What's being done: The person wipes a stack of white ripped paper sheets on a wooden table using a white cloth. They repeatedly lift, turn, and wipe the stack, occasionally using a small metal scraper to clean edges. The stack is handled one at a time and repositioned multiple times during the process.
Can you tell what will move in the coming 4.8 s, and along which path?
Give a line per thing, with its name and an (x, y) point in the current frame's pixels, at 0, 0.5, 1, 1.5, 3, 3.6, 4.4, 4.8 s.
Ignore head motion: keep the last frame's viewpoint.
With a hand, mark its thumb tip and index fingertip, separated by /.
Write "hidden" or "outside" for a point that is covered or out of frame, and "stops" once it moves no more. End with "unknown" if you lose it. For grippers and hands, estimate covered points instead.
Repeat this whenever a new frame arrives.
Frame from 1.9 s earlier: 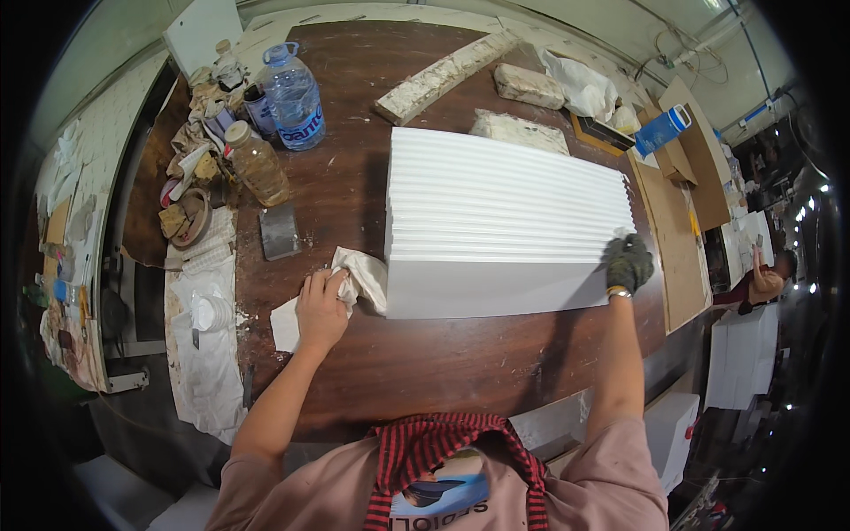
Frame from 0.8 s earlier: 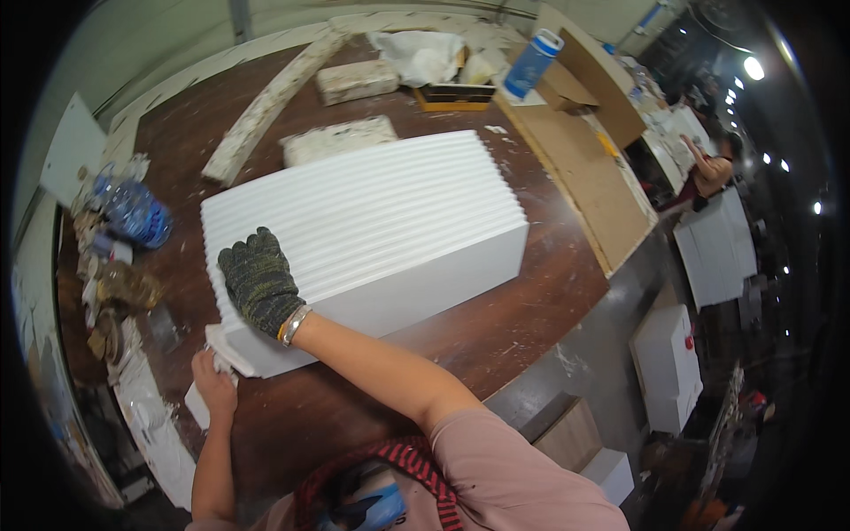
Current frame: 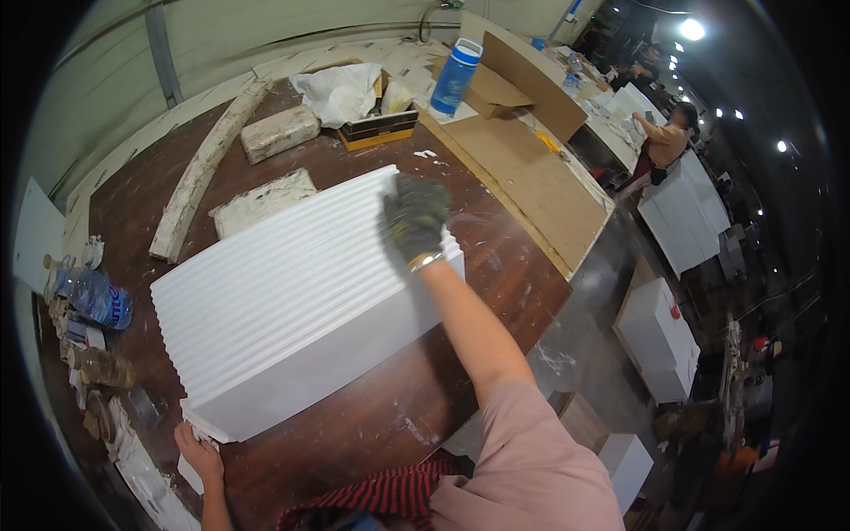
small folded white cloth: hidden (372, 213) (287, 258) (420, 192) (157, 333) (153, 313) (148, 287) (311, 190)
left hand: (200, 444)/(187, 424) (204, 444)/(191, 423) (203, 444)/(190, 424) (203, 445)/(189, 425) (210, 440)/(197, 421) (219, 436)/(205, 417) (218, 439)/(205, 421) (214, 443)/(201, 425)
right hand: (382, 197)/(391, 197) (375, 224)/(377, 218) (307, 266)/(309, 255) (431, 202)/(433, 190) (174, 341)/(172, 330) (181, 288)/(187, 285) (160, 291)/(164, 283) (320, 197)/(322, 195)

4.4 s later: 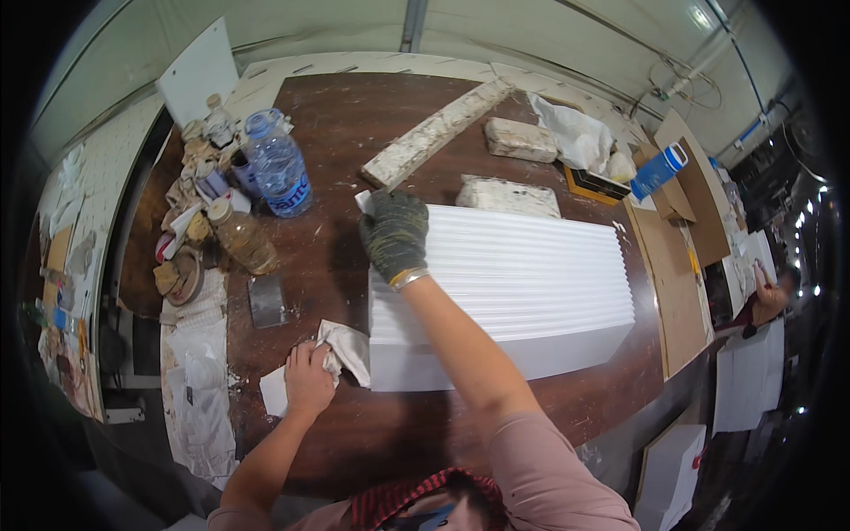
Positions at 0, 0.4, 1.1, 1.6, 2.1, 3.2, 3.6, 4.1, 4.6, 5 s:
small folded white cloth: (364, 200) (554, 212) (545, 223) (327, 218) (609, 239) (586, 246) (584, 260) (551, 261) (562, 261) (642, 275)
left hand: (324, 370)/(325, 348) (316, 371)/(316, 349) (314, 373)/(315, 350) (320, 370)/(321, 348) (320, 369)/(323, 347) (304, 366)/(305, 344) (299, 366)/(299, 343) (295, 366)/(293, 341) (292, 365)/(290, 340) (298, 366)/(300, 338)
right hand: (376, 212)/(386, 207) (558, 222)/(560, 222) (539, 229)/(549, 236) (335, 233)/(345, 225) (598, 236)/(606, 239) (594, 260)/(599, 253) (595, 267)/(594, 256) (569, 266)/(566, 257) (579, 268)/(576, 255) (637, 288)/(640, 275)

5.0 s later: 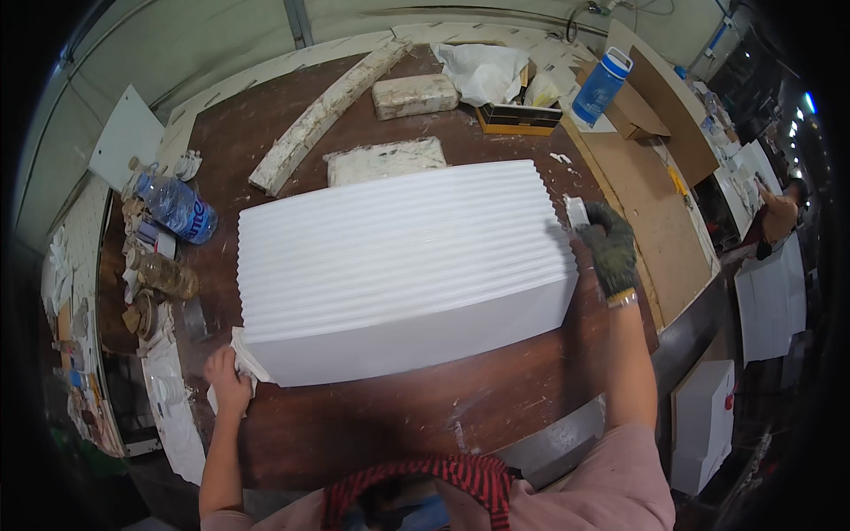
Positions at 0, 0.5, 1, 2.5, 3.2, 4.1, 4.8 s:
small folded white cloth: (576, 211) (476, 382) (447, 291) (580, 252) (474, 269) (306, 334) (561, 278)
left hand: (232, 372)/(226, 347) (422, 384)/(440, 366) (427, 288)/(453, 274) (571, 245)/(584, 247) (454, 263)/(477, 254) (288, 323)/(303, 316) (543, 269)/(556, 267)
right hand: (573, 229)/(575, 211) (473, 387)/(440, 349) (527, 319)/(565, 274) (517, 310)/(546, 274) (518, 310)/(549, 276) (540, 304)/(566, 291) (532, 309)/(563, 292)

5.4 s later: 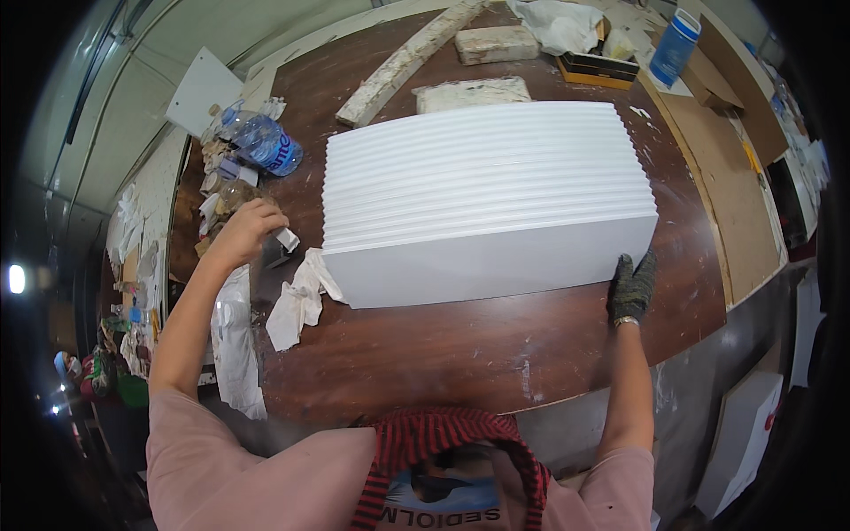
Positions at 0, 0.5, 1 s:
small folded white cloth: (286, 239) (349, 227) (317, 198)
left hand: (278, 231)/(290, 221) (339, 237)/(340, 215) (316, 217)/(312, 201)

